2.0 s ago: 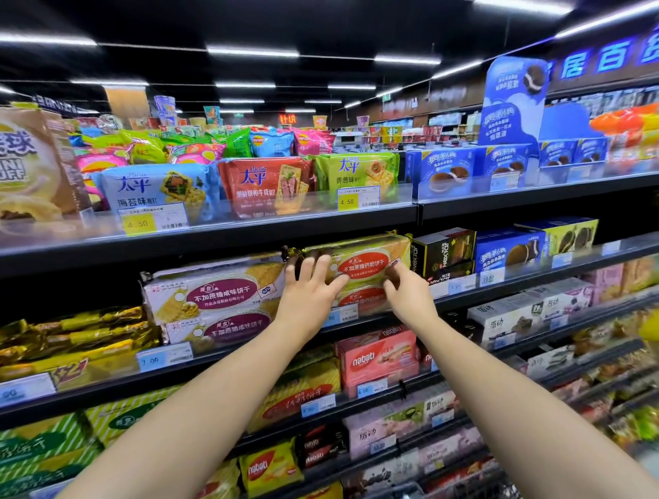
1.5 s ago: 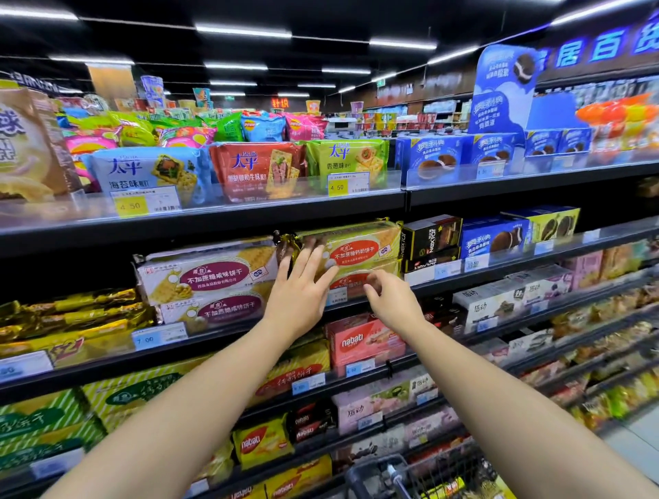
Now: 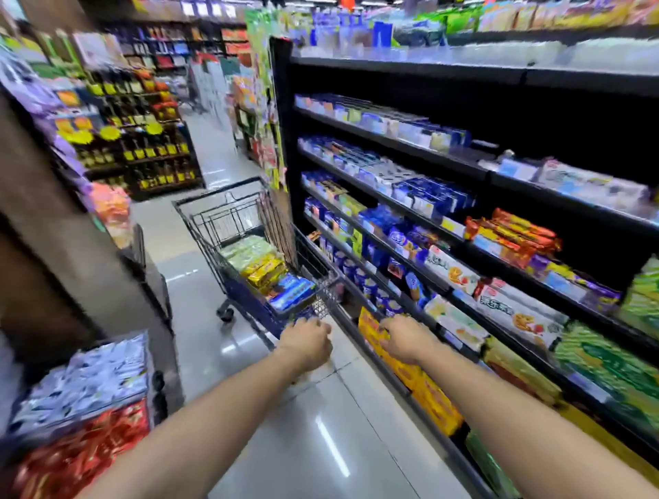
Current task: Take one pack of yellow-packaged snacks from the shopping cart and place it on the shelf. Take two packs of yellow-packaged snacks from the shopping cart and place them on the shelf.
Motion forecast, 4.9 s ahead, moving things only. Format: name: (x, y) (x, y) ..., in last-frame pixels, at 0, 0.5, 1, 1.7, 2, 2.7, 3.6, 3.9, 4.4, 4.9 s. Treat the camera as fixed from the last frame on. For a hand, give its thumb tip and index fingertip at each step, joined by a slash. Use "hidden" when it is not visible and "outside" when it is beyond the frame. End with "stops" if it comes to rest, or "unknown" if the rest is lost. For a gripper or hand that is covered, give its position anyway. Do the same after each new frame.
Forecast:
shiny yellow 3+2 biscuit packs: (269, 275) (269, 275) (269, 275) (269, 275) (269, 275) (267, 274) (296, 229) (336, 227) (442, 277) (627, 309)
left hand: (329, 341)/(325, 334) (270, 273)/(267, 274) (245, 252)/(246, 253) (245, 266)/(247, 267) (248, 272)/(251, 269) (251, 275)/(252, 277) (299, 217)/(308, 222) (339, 219)/(340, 224) (434, 251)/(432, 260) (593, 284)/(590, 291)
right hand: (382, 339)/(382, 331) (311, 268)/(311, 266) (282, 249)/(283, 247) (279, 261)/(285, 261) (273, 260)/(282, 259) (266, 260)/(277, 267) (305, 212)/(318, 215) (334, 224)/(345, 238) (441, 286)/(463, 307) outside

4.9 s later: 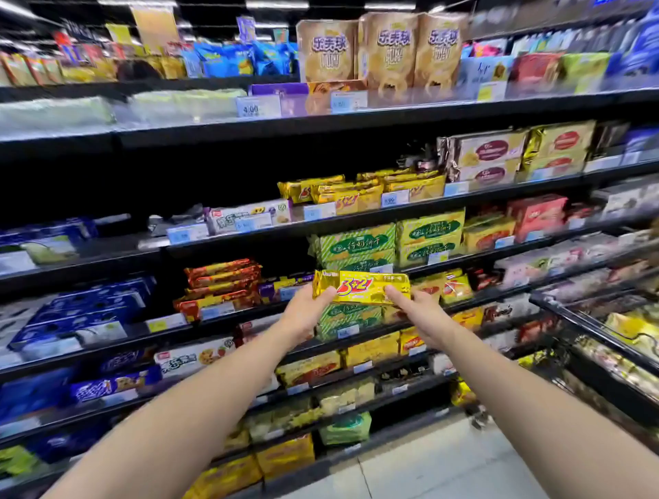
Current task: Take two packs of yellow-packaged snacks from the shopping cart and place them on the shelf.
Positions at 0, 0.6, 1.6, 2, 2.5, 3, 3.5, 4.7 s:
shiny yellow 3+2 biscuit packs: (360, 287) (351, 182) (345, 177) stops
left hand: (333, 287)/(337, 293) (329, 196)/(321, 188) (331, 187)/(304, 162) (334, 187)/(301, 162) (321, 224)/(306, 207) (154, 437)/(147, 417) outside outside
right hand: (387, 281)/(393, 289) (372, 185)/(376, 171) (363, 187)/(366, 158) (367, 189)/(377, 154) (373, 212)/(377, 190) (227, 381)/(229, 357) outside outside

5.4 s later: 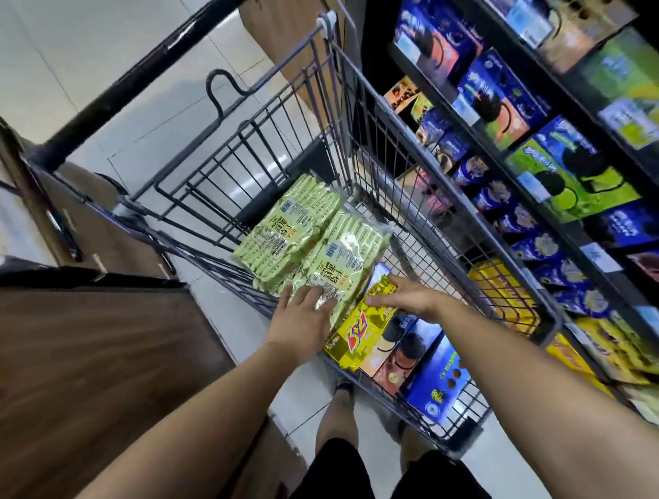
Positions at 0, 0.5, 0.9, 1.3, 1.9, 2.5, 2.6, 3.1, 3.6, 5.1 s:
shiny yellow 3+2 biscuit packs: (360, 326) (419, 325) outside outside hidden hidden hidden hidden hidden hidden
left hand: (324, 315)/(332, 298) (381, 301)/(374, 291) outside/(623, 399) outside unknown
right hand: (367, 301)/(386, 274) (445, 326)/(446, 303) outside outside unknown

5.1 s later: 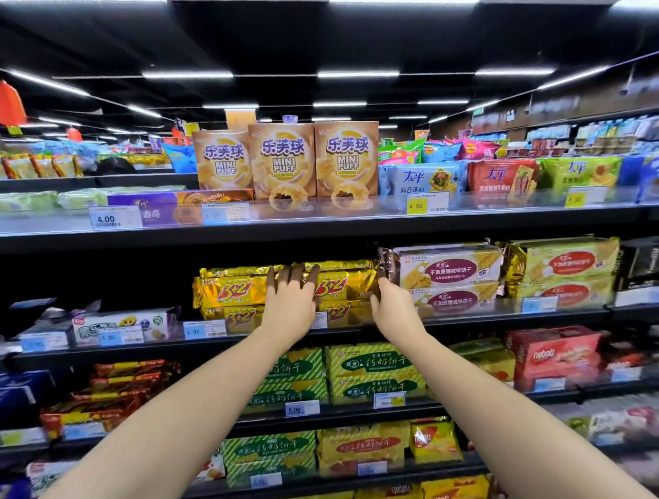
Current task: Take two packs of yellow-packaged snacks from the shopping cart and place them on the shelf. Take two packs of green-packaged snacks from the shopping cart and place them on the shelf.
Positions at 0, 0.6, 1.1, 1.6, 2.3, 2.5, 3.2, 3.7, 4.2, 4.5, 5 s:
left hand: (317, 296)/(313, 264) (298, 397)/(292, 370) outside outside outside outside outside outside outside outside outside
right hand: (373, 293)/(376, 296) (346, 374)/(341, 359) outside outside outside outside outside outside outside outside outside

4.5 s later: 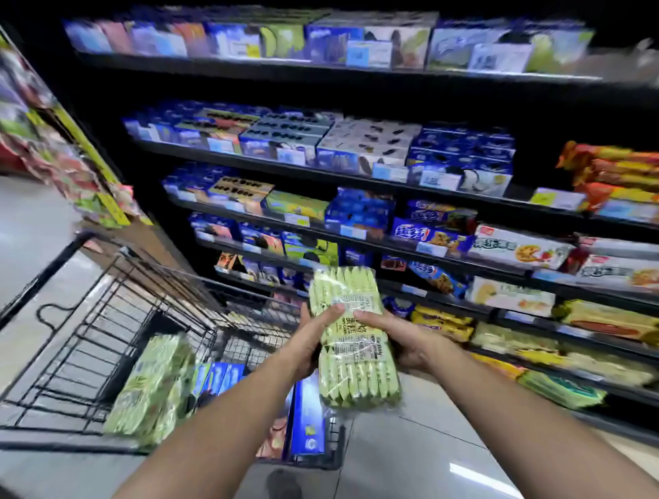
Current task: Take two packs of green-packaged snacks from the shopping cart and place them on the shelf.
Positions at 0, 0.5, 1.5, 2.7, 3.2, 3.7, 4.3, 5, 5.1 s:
pale green cracker multipacks: (353, 335) (570, 287) outside outside outside outside outside outside outside
left hand: (349, 304)/(310, 304) (561, 261)/(480, 271) outside outside outside outside outside outside (606, 239)/(567, 209)
right hand: (349, 321)/(350, 318) outside outside outside outside outside outside outside outside/(653, 182)

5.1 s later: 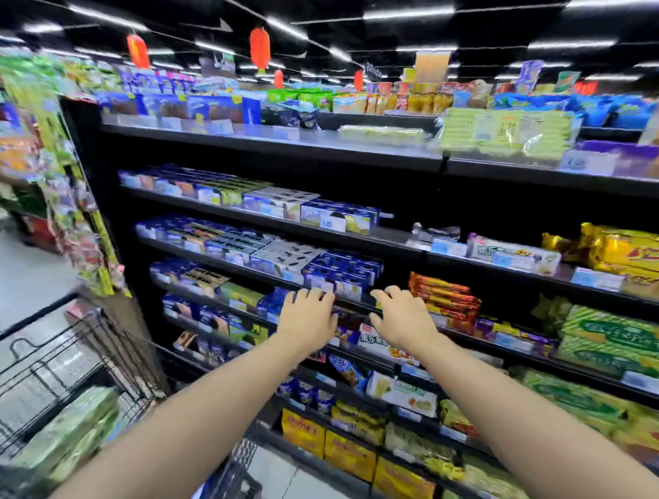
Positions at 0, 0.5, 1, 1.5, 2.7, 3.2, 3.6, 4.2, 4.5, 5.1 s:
pale green cracker multipacks: (68, 430) (68, 430) (68, 430) (68, 430) (76, 425) (116, 378) (186, 343) (287, 306) (288, 304) (316, 299)
left hand: (336, 314)/(328, 298) (122, 411)/(123, 403) (67, 415)/(65, 402) (37, 402)/(41, 404) (31, 443)/(55, 431) (115, 349)/(121, 347) (190, 319)/(205, 288) (269, 282)/(272, 275) (284, 294)/(304, 310) (314, 288)/(332, 300)
right hand: (370, 312)/(373, 290) (178, 395)/(187, 376) (130, 380)/(135, 369) (104, 381)/(110, 368) (67, 412)/(106, 427) (109, 363)/(146, 378) (181, 346)/(194, 335) (277, 305)/(314, 289) (285, 296)/(312, 290) (299, 323)/(380, 342)

